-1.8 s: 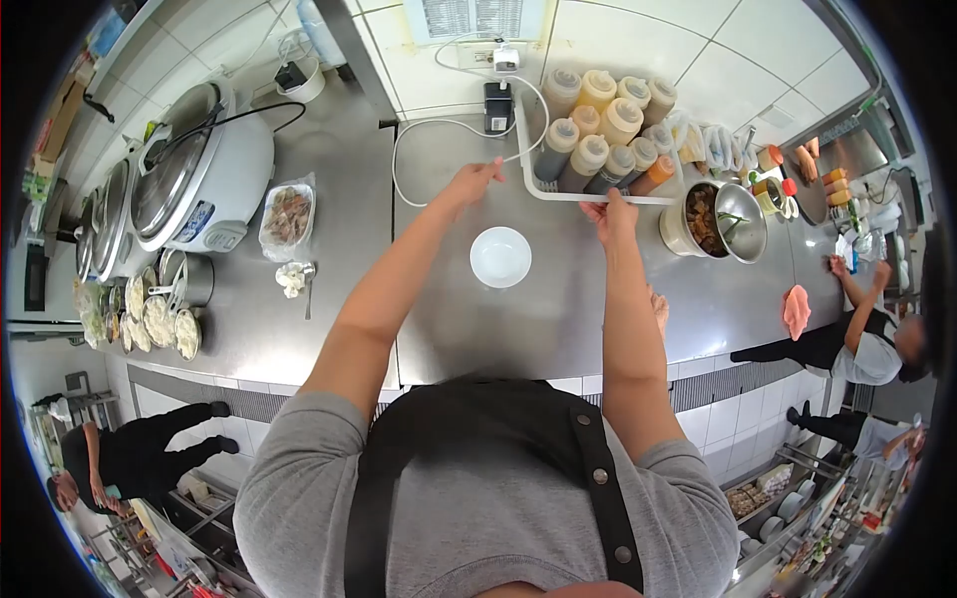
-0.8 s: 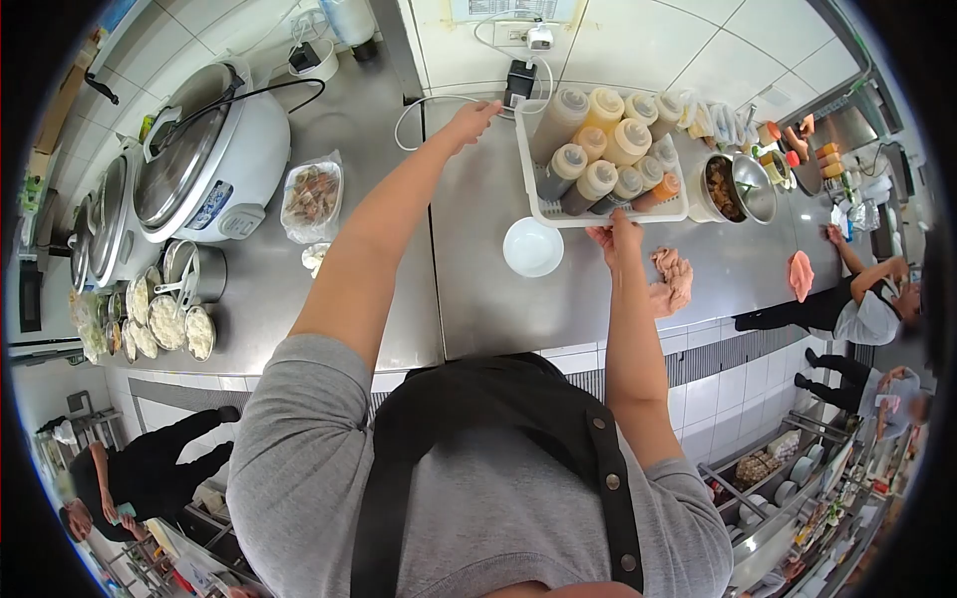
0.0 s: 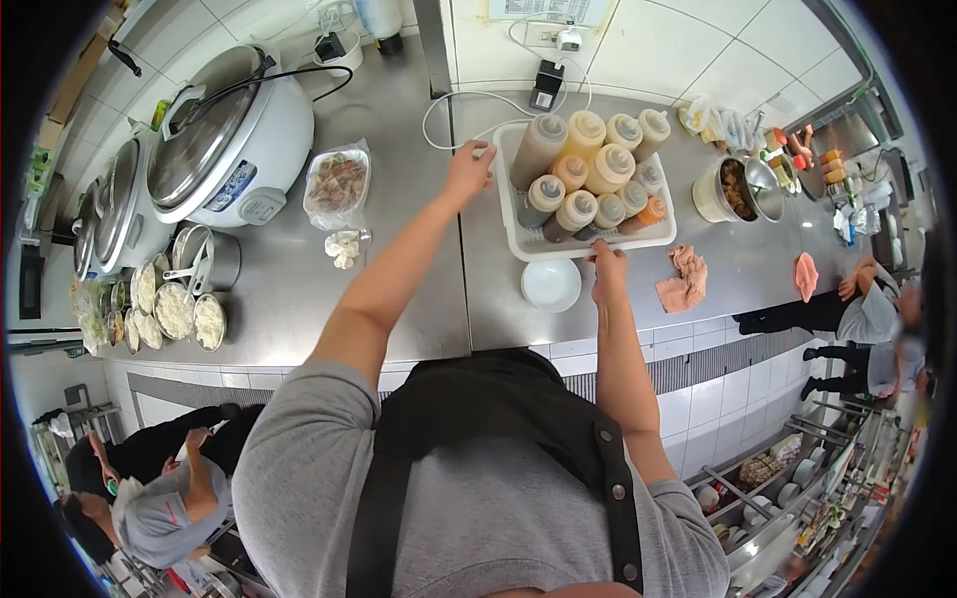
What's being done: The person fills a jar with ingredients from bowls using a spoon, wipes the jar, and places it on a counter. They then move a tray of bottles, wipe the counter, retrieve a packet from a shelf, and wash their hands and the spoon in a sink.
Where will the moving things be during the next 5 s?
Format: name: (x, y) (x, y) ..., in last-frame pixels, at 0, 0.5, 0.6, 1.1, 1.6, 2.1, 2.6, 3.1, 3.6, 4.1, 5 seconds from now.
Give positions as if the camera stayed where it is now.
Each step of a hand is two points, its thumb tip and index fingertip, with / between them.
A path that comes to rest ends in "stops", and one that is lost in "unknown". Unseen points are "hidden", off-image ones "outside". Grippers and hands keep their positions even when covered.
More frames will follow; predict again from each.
white tray of squeeze bottles: (585, 185) (549, 200) (540, 206) (484, 240) (436, 243) (433, 220) (449, 160) (448, 123) (442, 129) (445, 120) (445, 120)
white charging cable: (441, 102) (441, 102) (441, 102) (441, 102) (441, 102) (532, 127) (610, 213) (636, 164) (636, 164) (636, 164) (561, 180)
left hand: (496, 148)/(486, 147) (470, 211)/(462, 200) (462, 224)/(454, 213) (410, 288)/(407, 286) (379, 321)/(376, 322) (367, 279)/(366, 282) (366, 194)/(364, 197) (374, 116)/(364, 117) (362, 124)/(358, 111) (434, 243)/(423, 225) (576, 216)/(570, 194)
right hand: (595, 238)/(597, 245) (575, 255)/(577, 256) (571, 257)/(569, 257) (575, 251)/(568, 245) (489, 137)/(490, 88) (560, 134)/(542, 125) (580, 124)/(576, 124) (535, 112)/(540, 118) (523, 111)/(529, 124) (635, 204)/(657, 198) (769, 223)/(754, 218)

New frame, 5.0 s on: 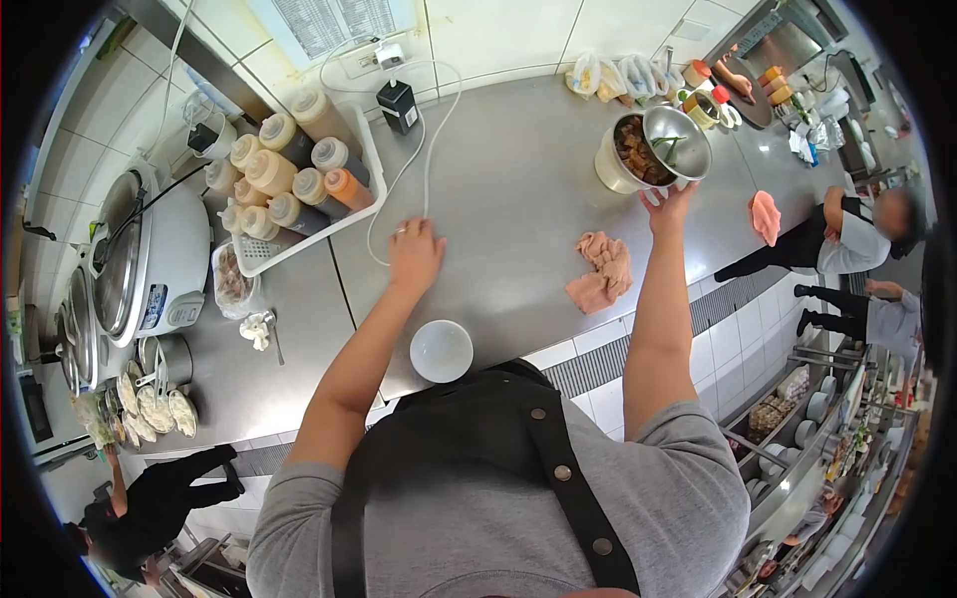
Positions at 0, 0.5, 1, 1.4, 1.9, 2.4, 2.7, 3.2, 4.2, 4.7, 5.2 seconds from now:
white charging cable: (423, 209) (413, 212) (408, 220) (408, 217) (409, 213) (409, 212) (408, 212) (409, 211) (407, 211) (422, 253) (417, 236)
white food tub with steel bowl on top: (649, 151) (613, 109) stops
pink wiping cloth: (601, 271) (601, 271) (603, 258) (562, 189) (547, 90) (492, 155) (554, 85) (529, 86) (537, 268) (491, 222) (668, 295)
left hand: (445, 245)/(434, 222) (428, 243)/(416, 225) (411, 249)/(413, 230) (408, 247)/(410, 228) (403, 250)/(409, 227) (404, 254)/(409, 229) (404, 252)/(409, 226) (404, 253)/(410, 226) (400, 250)/(405, 221) (403, 262)/(413, 240) (431, 381)/(397, 316)
right hand: (693, 179)/(677, 175) (648, 135)/(642, 138) (577, 269)/(592, 242) (527, 193)/(555, 170) (522, 94)/(549, 86) (497, 128)/(487, 130) (532, 83)/(540, 76) (519, 88)/(524, 85) (539, 267)/(530, 261) (499, 221)/(493, 220) (666, 281)/(666, 288)

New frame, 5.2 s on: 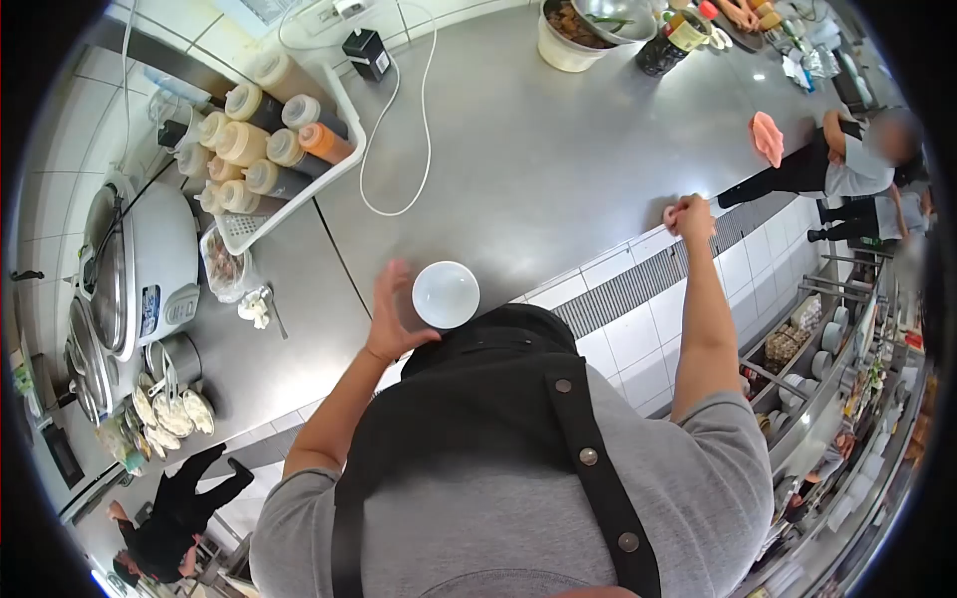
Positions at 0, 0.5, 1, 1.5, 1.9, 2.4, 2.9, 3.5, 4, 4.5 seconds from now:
small white bowl: (446, 295) (450, 287) (345, 239) (334, 233) stops
pink wiping cloth: (677, 217) (516, 151) (506, 178) (413, 303) (321, 291) (316, 297) (305, 293) (227, 402) (259, 332) (272, 304)
metal spoon: (275, 311) (275, 311) (275, 311) (275, 311) (275, 311) (277, 323) (223, 361) (209, 432) (211, 463) (260, 467)
crumpled white tissue: (254, 308) (254, 308) (254, 308) (251, 310) (259, 299) (271, 334) (240, 359) (227, 435) (228, 458) (281, 465)
left hand: (437, 327)/(392, 263) (466, 319)/(427, 261) (368, 256)/(291, 236) (268, 326)/(237, 323) (253, 325)/(244, 309) (256, 349)/(258, 338) (231, 377)/(228, 369) (221, 442)/(214, 438) (225, 467)/(220, 467) (277, 475)/(270, 475)
right hand: (674, 201)/(675, 208) (502, 177)/(487, 150) (510, 208)/(476, 182) (412, 312)/(384, 307) (268, 317)/(271, 303) (273, 331)/(283, 325) (303, 310)/(291, 298) (230, 413)/(225, 407) (238, 308)/(247, 315) (255, 272)/(260, 283)

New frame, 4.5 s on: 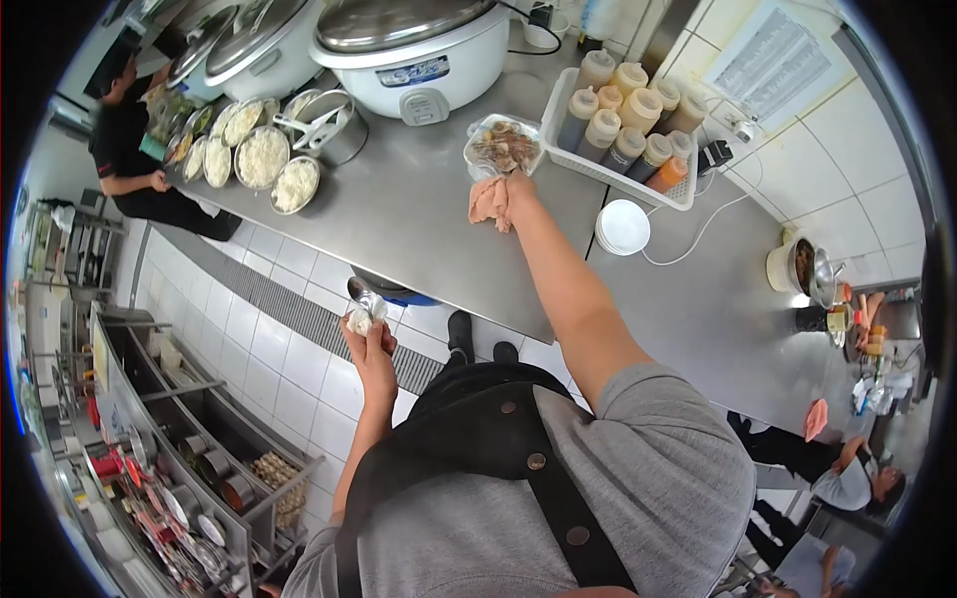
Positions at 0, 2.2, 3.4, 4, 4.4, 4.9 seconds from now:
pink wiping cloth: (489, 202) (146, 262) (84, 283) (75, 283) (72, 304) (90, 279)
metal spoon: (360, 296) (147, 389) (81, 287) (73, 286) (72, 309) (89, 280)
crumpled white tissue: (365, 315) (152, 389) (84, 290) (77, 288) hidden hidden
left hand: (376, 322)/(364, 313) (148, 384)/(149, 387) (80, 288)/(81, 288) (74, 287)/(75, 288) (95, 320)/(99, 330) (80, 356)/(81, 363)
right hand: (515, 170)/(501, 179) (141, 266)/(143, 264) (81, 286)/(83, 287) (72, 286)/(74, 287) (71, 308)/(72, 309) (91, 283)/(92, 282)

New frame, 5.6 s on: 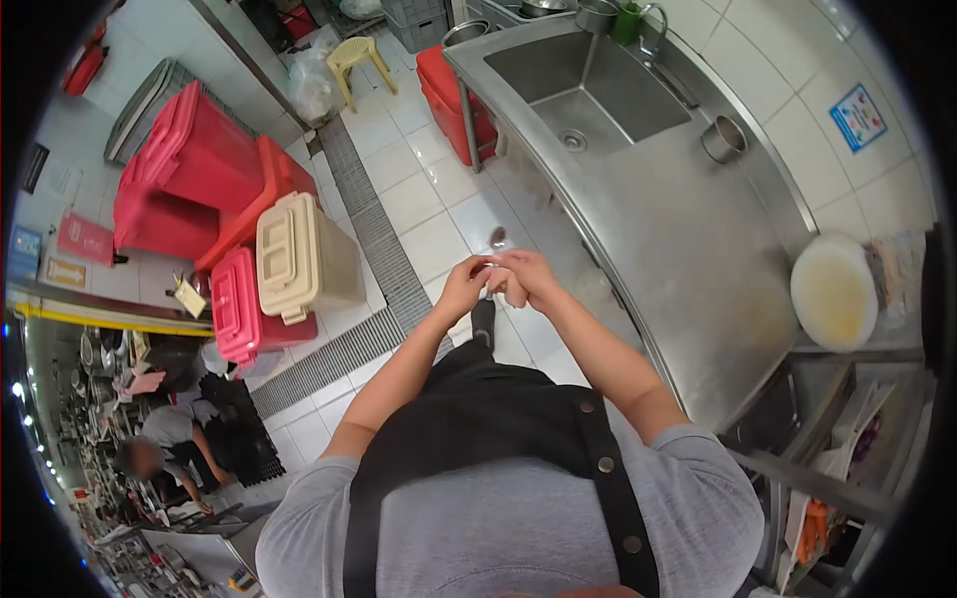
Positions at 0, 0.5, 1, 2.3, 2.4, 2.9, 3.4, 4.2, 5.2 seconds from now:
pink wiping cloth: (508, 284) (628, 165) hidden (661, 180) stops
metal spoon: (492, 259) (561, 99) (583, 56) (574, 46) (579, 43) hidden hidden (560, 70) (597, 74)
blue-green sponge: hidden hidden (595, 1) (602, 11) (588, 28) (599, 72) (590, 62) (595, 15) (595, 15)
left hand: (489, 270)/(493, 262) (556, 104)/(559, 113) (582, 57)/(587, 58) (568, 48)/(570, 53) (574, 45)/(576, 49) (583, 50)/(581, 54) (580, 43)/(570, 43) (559, 67)/(567, 73) (604, 68)/(606, 72)
right hand: (503, 261)/(499, 264) (638, 150)/(644, 153) (631, 43)/(643, 36) outside/(601, 3) (579, 13)/(589, 19) (600, 53)/(593, 59) (588, 40)/(583, 44) (607, 24)/(610, 26) (639, 28)/(634, 28)

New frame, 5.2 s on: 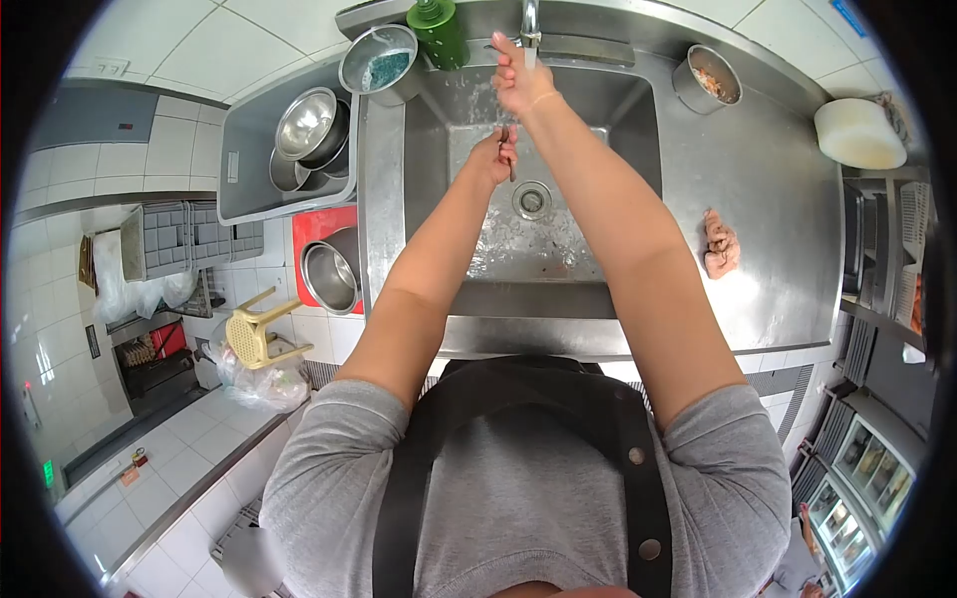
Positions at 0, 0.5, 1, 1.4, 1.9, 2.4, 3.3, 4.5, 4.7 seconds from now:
pink wiping cloth: (721, 245) (721, 245) (721, 245) (721, 245) (720, 249) (526, 140) (540, 110) (534, 145) (519, 151)
metal spoon: (505, 147) (540, 120) (544, 76) (474, 95) (540, 123) (488, 139) (524, 116) (464, 128) (489, 143)
left hand: (500, 126)/(510, 130) (541, 112)/(543, 115) (552, 76)/(559, 74) (498, 93)/(504, 110) (565, 120)/(568, 118) (516, 112)/(523, 123) (535, 84)/(540, 89) (480, 105)/(490, 125) (493, 112)/(505, 131)
right hand: (502, 42)/(492, 48) (626, 98)/(584, 99) (592, 139)/(561, 138) (504, 69)/(496, 71) (723, 240)/(734, 235) (522, 114)/(520, 112) (545, 101)/(526, 110) (505, 100)/(520, 90) (490, 112)/(496, 110)

